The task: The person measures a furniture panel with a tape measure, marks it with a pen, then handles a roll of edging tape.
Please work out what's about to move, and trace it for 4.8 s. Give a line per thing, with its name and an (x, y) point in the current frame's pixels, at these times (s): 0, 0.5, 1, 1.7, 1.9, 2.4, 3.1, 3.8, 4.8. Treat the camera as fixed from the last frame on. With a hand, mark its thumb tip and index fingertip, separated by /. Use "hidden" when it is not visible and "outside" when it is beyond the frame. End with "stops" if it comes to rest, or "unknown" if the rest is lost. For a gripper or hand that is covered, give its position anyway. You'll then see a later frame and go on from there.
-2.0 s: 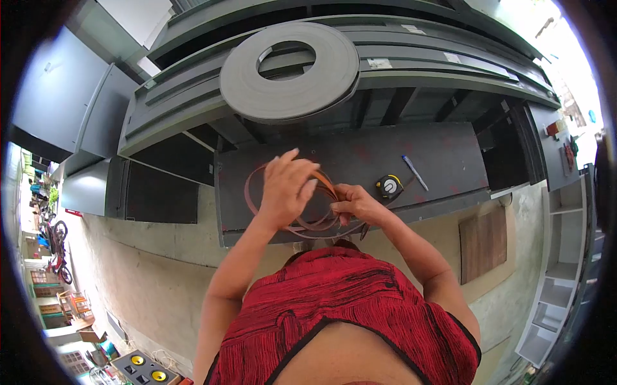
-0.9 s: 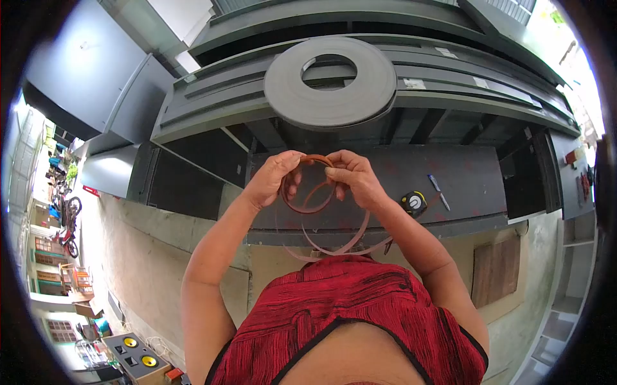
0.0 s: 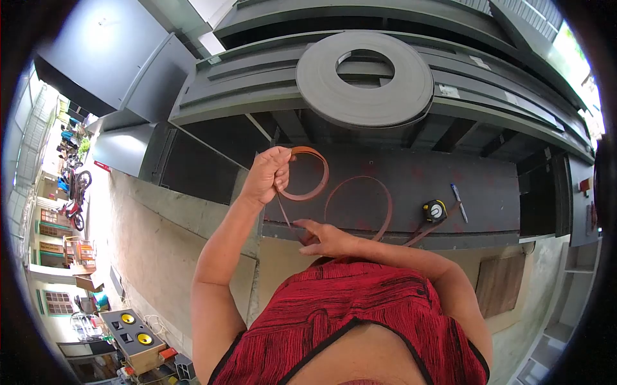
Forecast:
reddish-brown edging tape coil: (305, 176) (297, 172) (288, 197) (317, 235) (323, 241) (339, 248) (343, 242) (349, 235) (352, 234)
left hand: (286, 150)/(290, 160) (275, 146)/(280, 156) (273, 167)/(275, 178) (325, 211)/(321, 220) (332, 217)/(330, 226) (346, 225)/(350, 232) (349, 221)/(350, 227) (350, 217)/(356, 221) (351, 212)/(356, 211)
right hand: (303, 253)/(297, 224) (309, 254)/(300, 233) (336, 223)/(326, 203) (351, 249)/(336, 211) (358, 253)/(342, 218) (370, 257)/(358, 230) (363, 256)/(362, 241) (363, 249)/(364, 235) (361, 226)/(361, 210)

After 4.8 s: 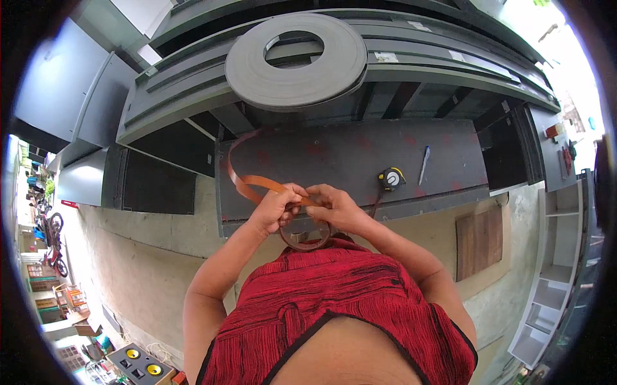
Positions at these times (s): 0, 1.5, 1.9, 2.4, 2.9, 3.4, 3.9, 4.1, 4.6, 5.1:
reddish-brown edging tape coil: (303, 218) (292, 188) (298, 207) (286, 201) (267, 186) (289, 206) (288, 198) (289, 187) stops
left hand: (297, 195)/(303, 194) (248, 197)/(241, 183) (280, 179)/(289, 175) (254, 169)/(264, 179) (225, 173)/(236, 180) (265, 187)/(270, 197) (253, 194)/(262, 200) (254, 188)/(262, 191) (253, 190)/(264, 192) (263, 190)/(271, 196)
right hand: (310, 208)/(308, 192) (305, 170)/(300, 163) (292, 176)/(285, 165) (272, 163)/(272, 151) (295, 221)/(296, 211) (276, 163)/(272, 136) (341, 210)/(341, 216) (340, 238)/(331, 234) (323, 202)/(315, 185) (317, 208)/(316, 173)

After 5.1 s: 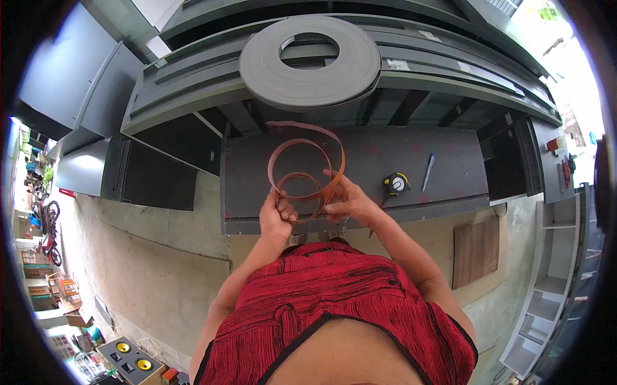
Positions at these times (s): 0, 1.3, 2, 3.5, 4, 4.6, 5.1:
reddish-brown edging tape coil: (302, 189) (309, 191) (308, 201) (303, 199) (303, 201) (301, 191) (291, 180)
left hand: (272, 188)/(280, 195) (282, 188)/(292, 197) (268, 194)/(289, 189) (295, 188)/(297, 180) (284, 183)/(290, 188) (274, 172)/(282, 178) (262, 167)/(268, 173)
right hand: (327, 209)/(326, 175) (328, 208)/(320, 186) (327, 206)/(324, 201) (321, 192)/(313, 184) (317, 186)/(310, 182) (313, 169)/(312, 171) (342, 141)/(321, 153)

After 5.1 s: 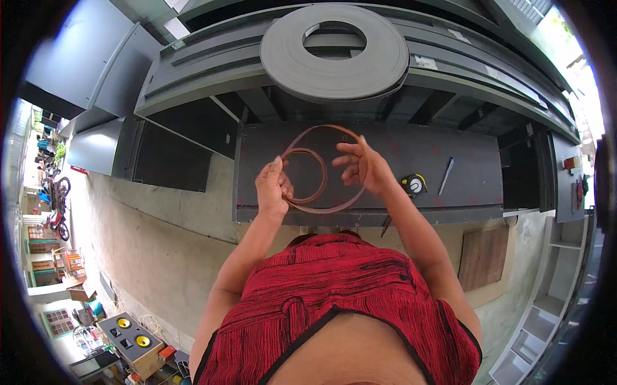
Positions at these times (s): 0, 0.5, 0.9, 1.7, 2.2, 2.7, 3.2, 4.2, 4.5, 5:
reddish-brown edging tape coil: (308, 174) (290, 162) (298, 167) (303, 181) (318, 195) (324, 209) (327, 211) (317, 183) (314, 171) (311, 173)
left hand: (278, 159)/(284, 165) (260, 153)/(269, 157) (270, 159)/(278, 163) (280, 172)/(289, 176) (300, 181)/(305, 187) (316, 191)/(312, 201) (330, 191)/(328, 180) (305, 158)/(314, 160) (303, 151)/(303, 145) (297, 148)/(297, 151)
right hand: (363, 138)/(340, 148) (344, 177)/(336, 184) (315, 183)/(313, 183) (319, 192)/(316, 185) (333, 196)/(330, 187) (330, 202)/(333, 192) (328, 198)/(329, 186) (321, 164)/(324, 159) (314, 152)/(319, 149) (306, 145)/(309, 154)

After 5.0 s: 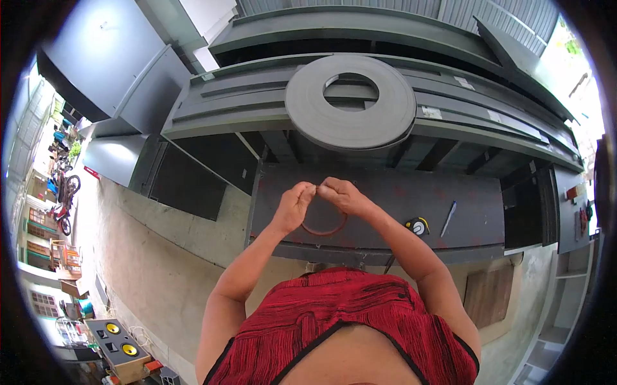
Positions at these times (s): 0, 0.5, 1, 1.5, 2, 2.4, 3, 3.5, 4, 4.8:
reddish-brown edging tape coil: (324, 212) (322, 207) (329, 196) (243, 172) (259, 204) (275, 209) (290, 219) (306, 233) (317, 245) (325, 242)
left hand: (313, 189)/(312, 192) (311, 186)/(311, 190) (309, 171)/(315, 182) (215, 164)/(226, 168) (230, 200)/(241, 205) (247, 204)/(258, 209) (265, 211)/(275, 218) (286, 220)/(294, 228) (307, 228)/(309, 236) (308, 221)/(321, 233)
right hand: (321, 187)/(323, 195) (325, 178)/(323, 190) (327, 162)/(326, 173) (292, 224)/(291, 219) (294, 218)/(291, 217) (304, 209)/(300, 214) (309, 216)/(305, 221) (316, 226)/(318, 213) (324, 232)/(320, 221) (337, 231)/(322, 215)

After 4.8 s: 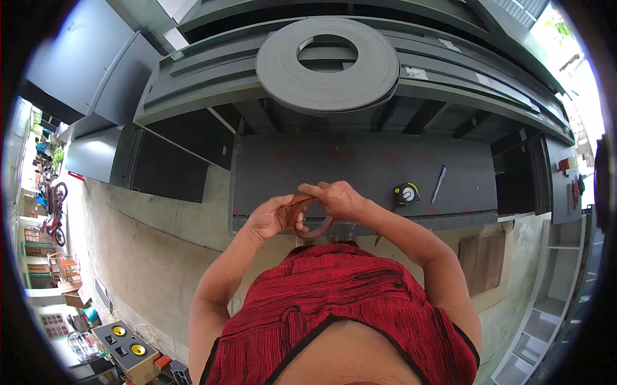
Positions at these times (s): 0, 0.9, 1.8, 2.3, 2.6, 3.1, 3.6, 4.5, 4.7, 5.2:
reddish-brown edging tape coil: (309, 215) (308, 211) (296, 217) (302, 222) (307, 227) (323, 233) (349, 228) (360, 230) (364, 230) (367, 224)
left hand: (288, 193)/(304, 205) (294, 202)/(301, 213) (281, 204)/(287, 216) (288, 209)/(293, 221) (296, 212)/(300, 225) (304, 219)/(307, 232) (327, 215)/(330, 227) (348, 210)/(351, 222) (350, 210)/(356, 225) (355, 203)/(359, 219)
right hand: (321, 202)/(303, 186) (316, 182)/(308, 182) (297, 185)/(299, 191) (295, 198)/(299, 199) (301, 206)/(305, 207) (314, 212)/(314, 212) (354, 201)/(353, 211) (360, 209)/(355, 207) (363, 209)/(359, 209) (375, 202)/(369, 198)

